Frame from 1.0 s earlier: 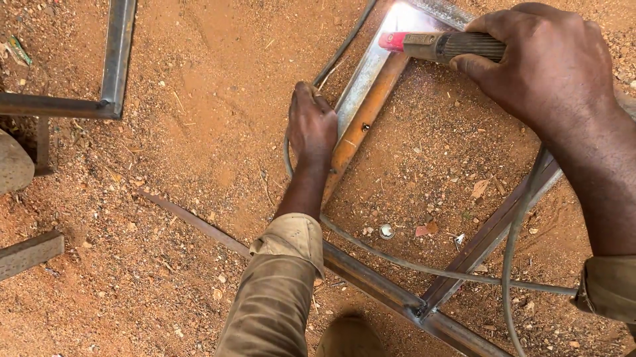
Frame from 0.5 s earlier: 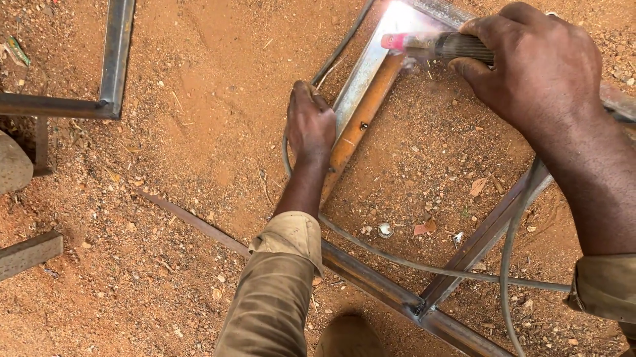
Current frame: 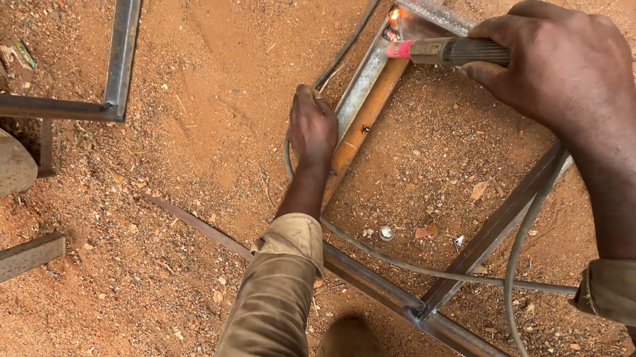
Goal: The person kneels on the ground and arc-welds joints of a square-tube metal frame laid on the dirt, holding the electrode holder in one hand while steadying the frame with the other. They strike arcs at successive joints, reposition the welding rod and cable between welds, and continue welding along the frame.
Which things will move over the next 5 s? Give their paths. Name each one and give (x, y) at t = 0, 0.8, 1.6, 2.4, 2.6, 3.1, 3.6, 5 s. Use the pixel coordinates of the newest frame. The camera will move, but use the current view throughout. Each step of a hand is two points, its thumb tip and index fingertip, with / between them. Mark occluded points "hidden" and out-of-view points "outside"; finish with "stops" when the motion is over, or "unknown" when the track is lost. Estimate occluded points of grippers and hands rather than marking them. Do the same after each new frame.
electrode holder with red tip: (445, 51) (441, 36) (437, 47) (441, 36) (443, 32) (443, 32) (443, 29) (444, 24)
right hand: (473, 75)/(488, 35) (466, 60)/(489, 23) (469, 71)/(484, 32) (466, 62)/(489, 21) (470, 56)/(487, 22) (472, 57)/(489, 19) (470, 55)/(491, 16) (472, 53)/(490, 13)

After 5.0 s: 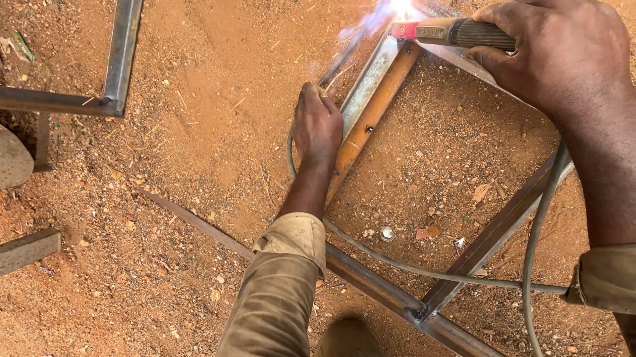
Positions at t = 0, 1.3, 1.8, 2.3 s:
electrode holder with red tip: (452, 32) hidden outside outside
grey welding cable: (437, 276) (587, 295) outside hidden
left hand: (324, 99)/(313, 90) (354, 130)/(347, 124) outside unknown

